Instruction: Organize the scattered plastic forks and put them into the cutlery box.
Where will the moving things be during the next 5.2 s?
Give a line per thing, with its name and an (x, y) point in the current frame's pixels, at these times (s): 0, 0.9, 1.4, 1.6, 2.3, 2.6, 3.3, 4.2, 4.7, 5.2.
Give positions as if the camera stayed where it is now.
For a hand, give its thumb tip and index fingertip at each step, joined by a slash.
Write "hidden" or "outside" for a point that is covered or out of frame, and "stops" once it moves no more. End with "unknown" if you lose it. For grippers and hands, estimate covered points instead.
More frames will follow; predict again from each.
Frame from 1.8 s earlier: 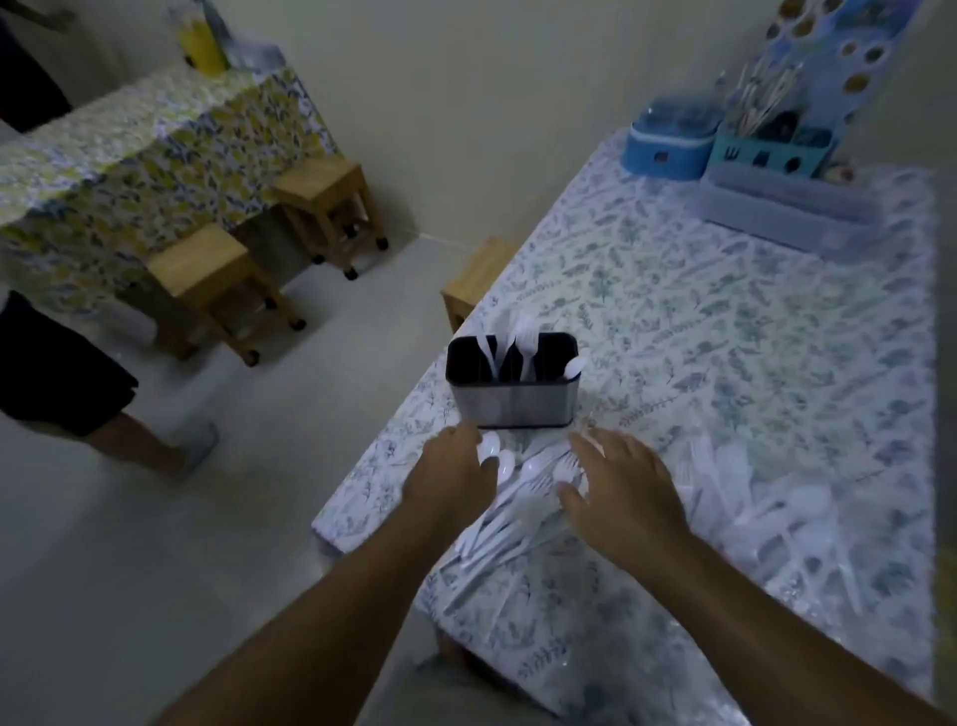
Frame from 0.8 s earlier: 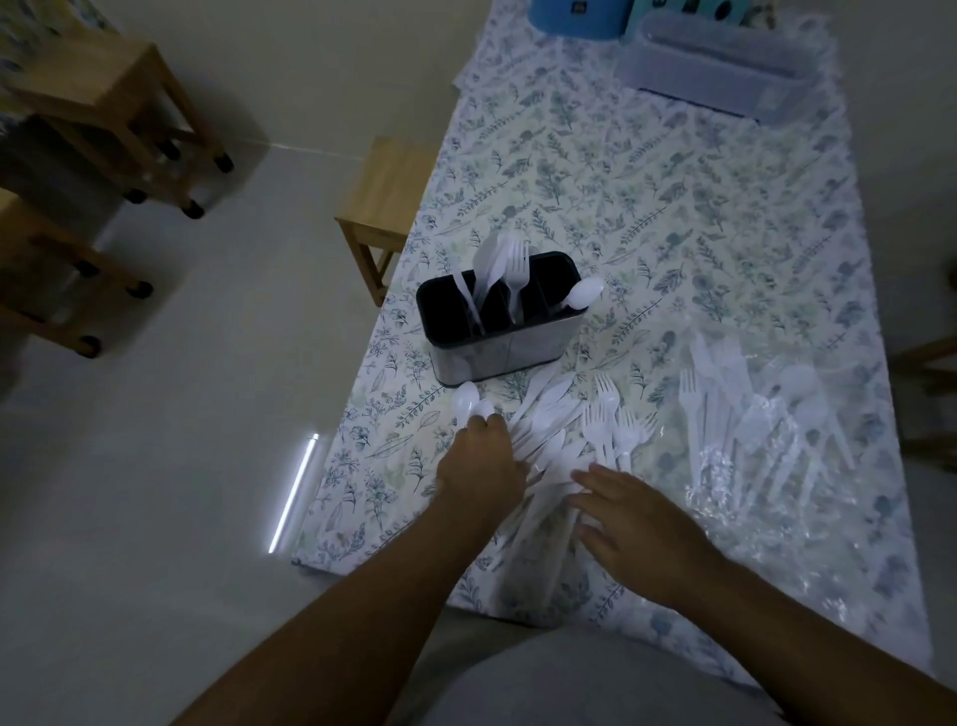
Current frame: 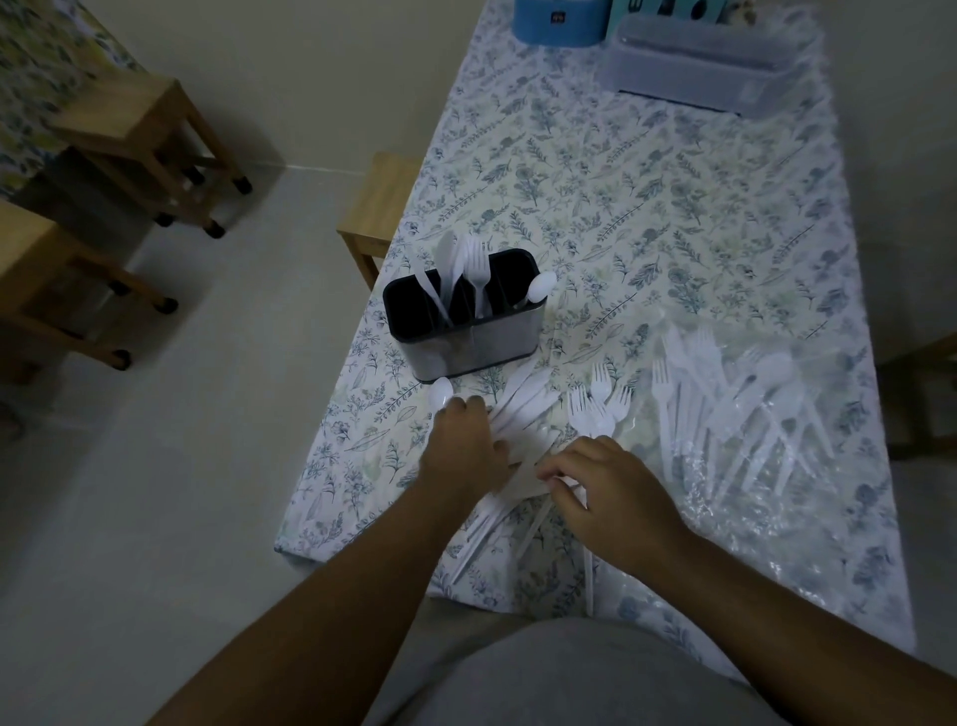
bunch of white plastic knives: (516, 442) (574, 401) (586, 403) (590, 406) (612, 462) (603, 460) (589, 470) (625, 462) (635, 463) (621, 473)
left hand: (501, 439)/(481, 412) (551, 451)/(565, 447) (497, 425)/(519, 432) (479, 421)/(526, 434) (475, 452)/(478, 453) (544, 490)/(548, 503) (521, 460)/(513, 463) (516, 512)/(496, 488) (488, 477)/(478, 485) (563, 485)/(543, 508)
right hand: (557, 482)/(540, 477) (547, 410)/(529, 429) (579, 389)/(566, 390) (551, 407)/(558, 398) (583, 452)/(569, 473) (558, 450)/(553, 471) (546, 464)/(544, 474) (584, 440)/(583, 463) (592, 460)/(590, 463) (583, 455)/(575, 476)

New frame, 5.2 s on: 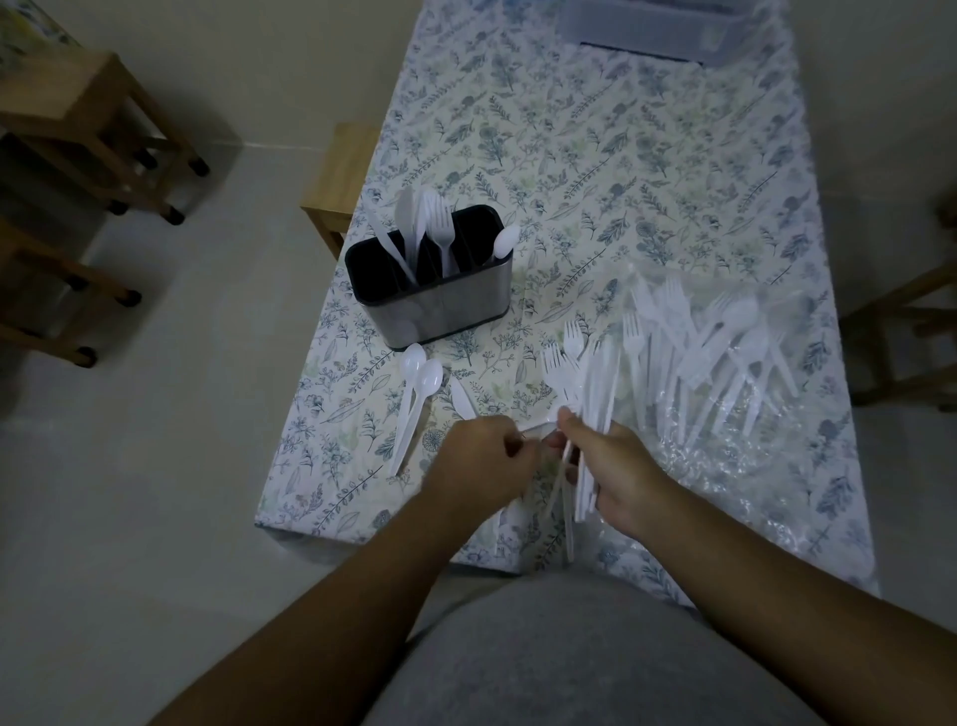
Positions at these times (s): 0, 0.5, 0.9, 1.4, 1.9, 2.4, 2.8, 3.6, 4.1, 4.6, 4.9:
bunch of white plastic knives: (594, 422) (602, 434) (660, 421) (642, 419) (636, 412) (639, 417) (630, 426) (587, 343) (512, 327) (458, 289) (409, 194)
bunch of white plastic forks: (564, 382) (564, 382) (564, 382) (564, 382) (564, 382) (562, 370) (526, 400) stops
single white plastic fork: hidden hidden (499, 408) (503, 357) stops
left hand: (538, 438)/(520, 461) (551, 455)/(531, 476) (502, 450)/(493, 457) (572, 464)/(554, 466) (505, 461)/(499, 465) (589, 421)/(584, 410) (518, 439)/(502, 394) (495, 375)/(549, 385) (507, 346)/(545, 361) (456, 304)/(476, 311) (393, 213)/(408, 217)
right hand: (556, 408)/(550, 430) (559, 425)/(561, 438) (613, 430)/(612, 434) (603, 408)/(599, 433) (594, 419)/(597, 432) (598, 410)/(586, 430) (591, 429)/(590, 430) (548, 330)/(539, 351) (518, 337)/(509, 348) (467, 303)/(437, 314) (405, 207)/(397, 224)

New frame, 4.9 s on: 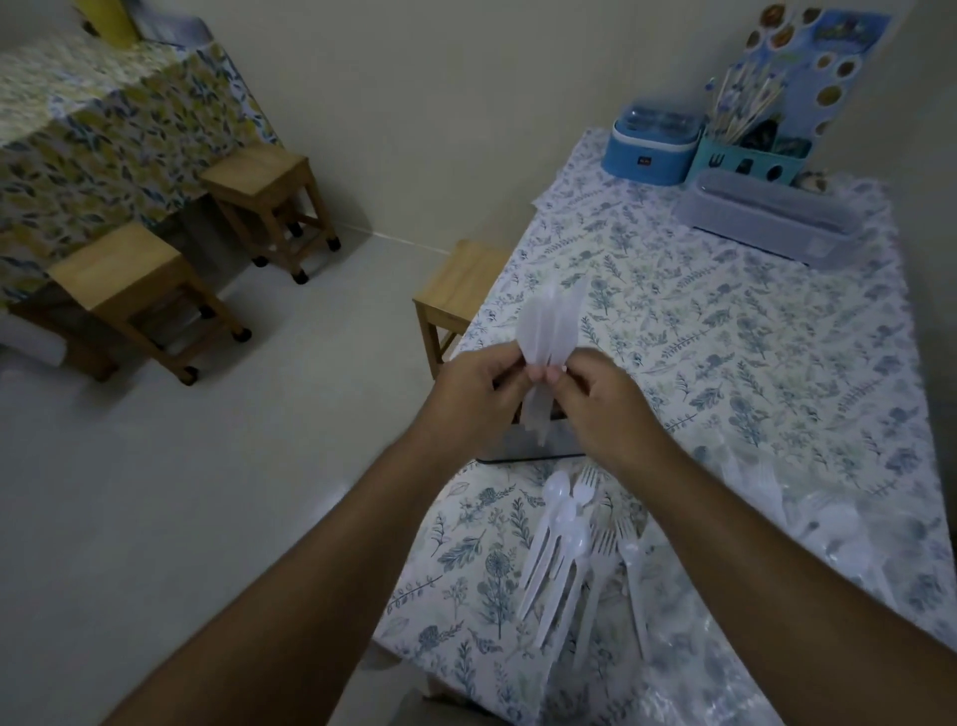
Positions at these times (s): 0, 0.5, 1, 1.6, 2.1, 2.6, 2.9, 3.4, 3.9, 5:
bunch of white plastic knives: (547, 349) (530, 365) (514, 376) stops
bunch of white plastic forks: (616, 569) (616, 569) (616, 569) (616, 569) (653, 563) (673, 571) (669, 577) (676, 604) (729, 607) (738, 586)
left hand: (535, 365)/(546, 371) (516, 389)/(525, 393) (500, 434)/(501, 413) (585, 579)/(557, 565) (588, 584)/(561, 592) (613, 598)/(596, 610) (613, 588)/(590, 592) (630, 589)/(617, 589) (643, 565)/(640, 556) (632, 549)/(633, 537)
right hand: (544, 362)/(533, 371) (523, 385)/(519, 387) (564, 435)/(572, 411) (641, 573)/(633, 563) (626, 602)/(643, 578) (640, 588)/(631, 595) (635, 567)/(615, 589) (645, 571)/(613, 583) (696, 577)/(665, 585) (691, 583)/(669, 568)

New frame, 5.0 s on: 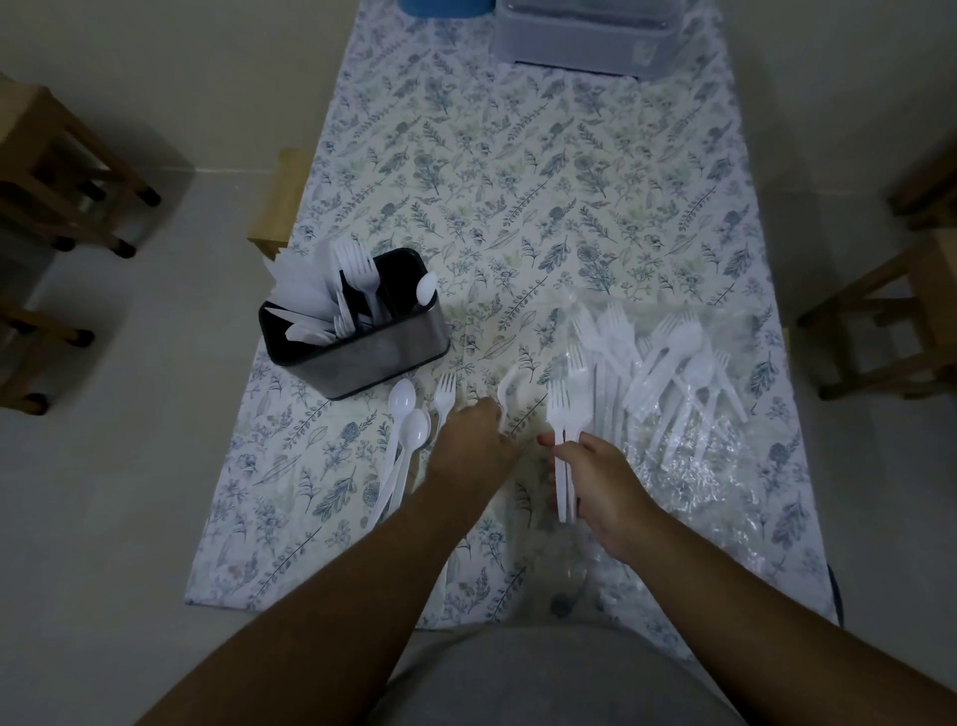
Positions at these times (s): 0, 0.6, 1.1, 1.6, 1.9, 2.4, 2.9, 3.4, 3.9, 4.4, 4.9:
bunch of white plastic forks: (564, 446) (527, 458) (523, 466) (508, 446) (494, 437) (501, 468) (509, 448) (502, 450) (443, 365) (357, 222) (375, 294)
single white plastic fork: (443, 407) (443, 407) (443, 407) (443, 407) (443, 407) (438, 418) (484, 439) hidden hidden hidden hidden
left hand: (498, 434)/(499, 423) (505, 471)/(515, 454) (515, 490)/(509, 465) (480, 462)/(488, 481) (475, 456)/(490, 471) (437, 462)/(429, 440) (470, 482)/(487, 449) (459, 466)/(475, 440) (430, 383)/(444, 385) (328, 246)/(338, 211) (349, 345)/(351, 331)
right hand: (556, 446)/(535, 440) (520, 475)/(509, 489) (509, 488)/(497, 486) (496, 442)/(473, 442) (485, 447)/(460, 457) (482, 474)/(472, 469) (492, 451)/(477, 453) (482, 454)/(473, 461) (440, 400)/(421, 422) (349, 245)/(346, 249) (386, 308)/(385, 274)

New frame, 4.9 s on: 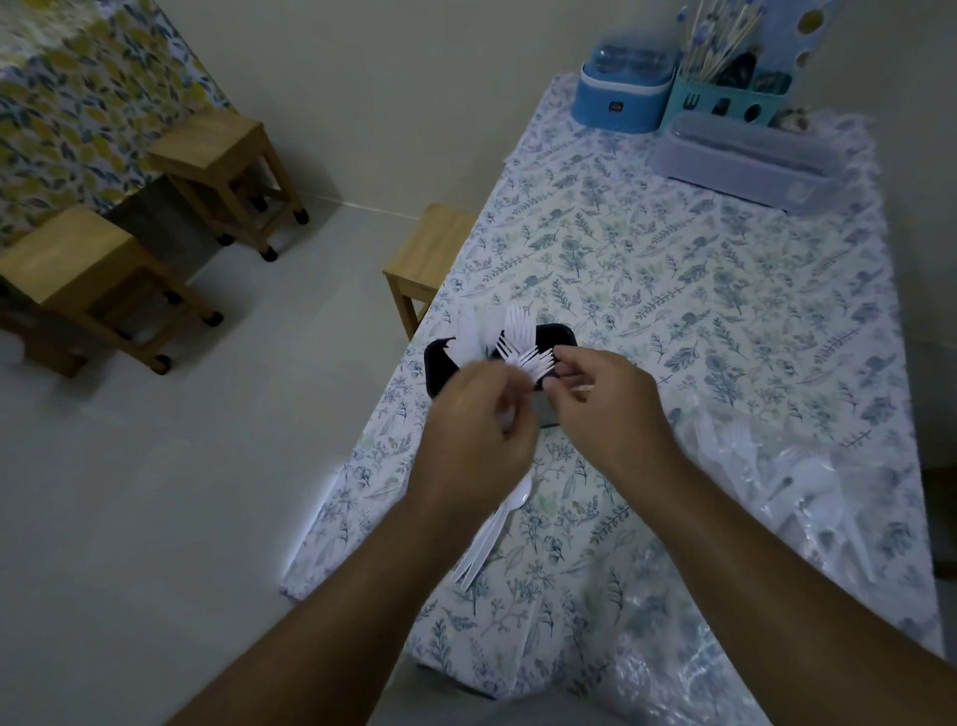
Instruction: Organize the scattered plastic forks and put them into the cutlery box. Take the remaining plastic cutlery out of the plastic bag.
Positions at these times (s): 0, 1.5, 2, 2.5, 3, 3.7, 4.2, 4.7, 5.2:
white plastic spoons: (490, 536) (575, 501) (589, 433) (597, 264) (579, 305) (563, 343) stops
clear plastic bag: (755, 554) (755, 554) (755, 554) (755, 554) (755, 554) (755, 554) (785, 563) (773, 554) (772, 553)
left hand: (521, 403)/(528, 392) (569, 511)/(567, 495) (573, 443)/(592, 446) (588, 255)/(604, 248) (570, 316)/(580, 308) (650, 569)/(700, 543) (636, 645)/(646, 594) (620, 658)/(640, 606) (624, 666)/(655, 605)
right hand: (550, 377)/(552, 346) (570, 494)/(567, 486) (593, 456)/(598, 428) (592, 282)/(608, 251) (617, 345)/(612, 325) (726, 715)/(733, 645) (677, 638)/(679, 626) (692, 617)/(688, 628) (719, 612)/(726, 633)

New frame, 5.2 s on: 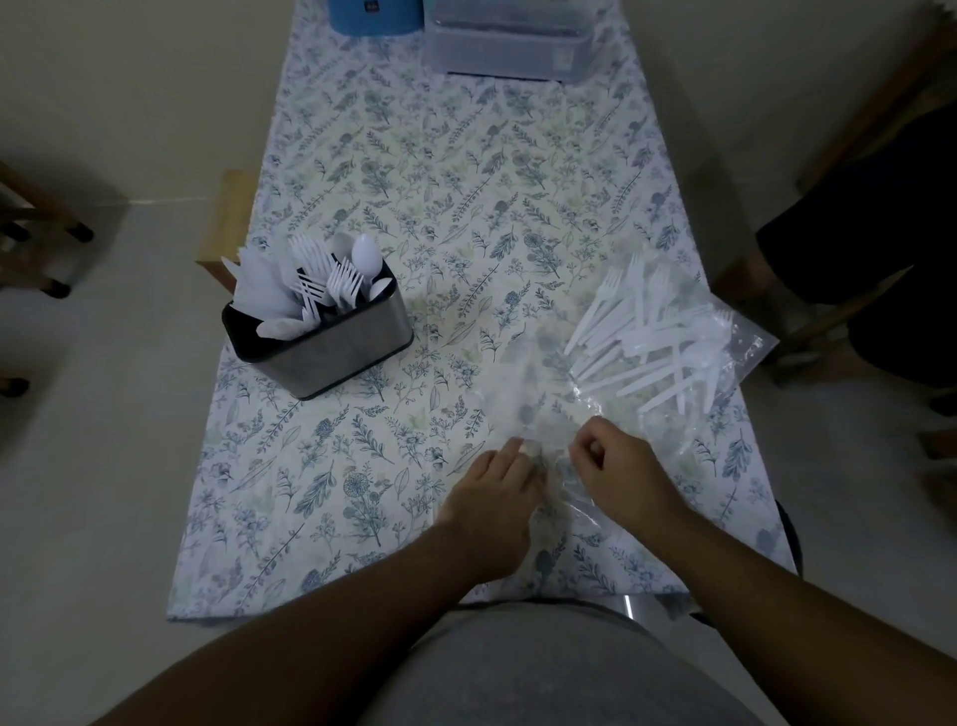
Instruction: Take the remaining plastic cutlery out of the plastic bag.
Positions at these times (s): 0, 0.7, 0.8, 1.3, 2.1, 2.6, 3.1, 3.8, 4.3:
clear plastic bag: (621, 386) (594, 407) (592, 404) (542, 414) (599, 391) (600, 410) (622, 401) (619, 391) (626, 390)
bunch of mixed white plastic cutlery: (648, 338) (633, 374) (636, 378) (589, 385) (570, 412) (539, 441) (522, 445) (505, 452) (534, 443)
left hand: (520, 525)/(534, 465) (482, 421)/(505, 437) (497, 423)/(507, 433) (473, 421)/(449, 372) (490, 438)/(485, 405) (482, 442)/(477, 402) (485, 461)/(475, 415) (485, 423)/(500, 398) (510, 469)/(485, 396)
right hand: (577, 446)/(584, 459) (535, 469)/(546, 480) (530, 465)/(525, 465) (608, 410)/(603, 390) (648, 378)/(630, 372) (578, 421)/(577, 405) (539, 416)/(534, 413) (490, 446)/(511, 426) (548, 412)/(514, 394)

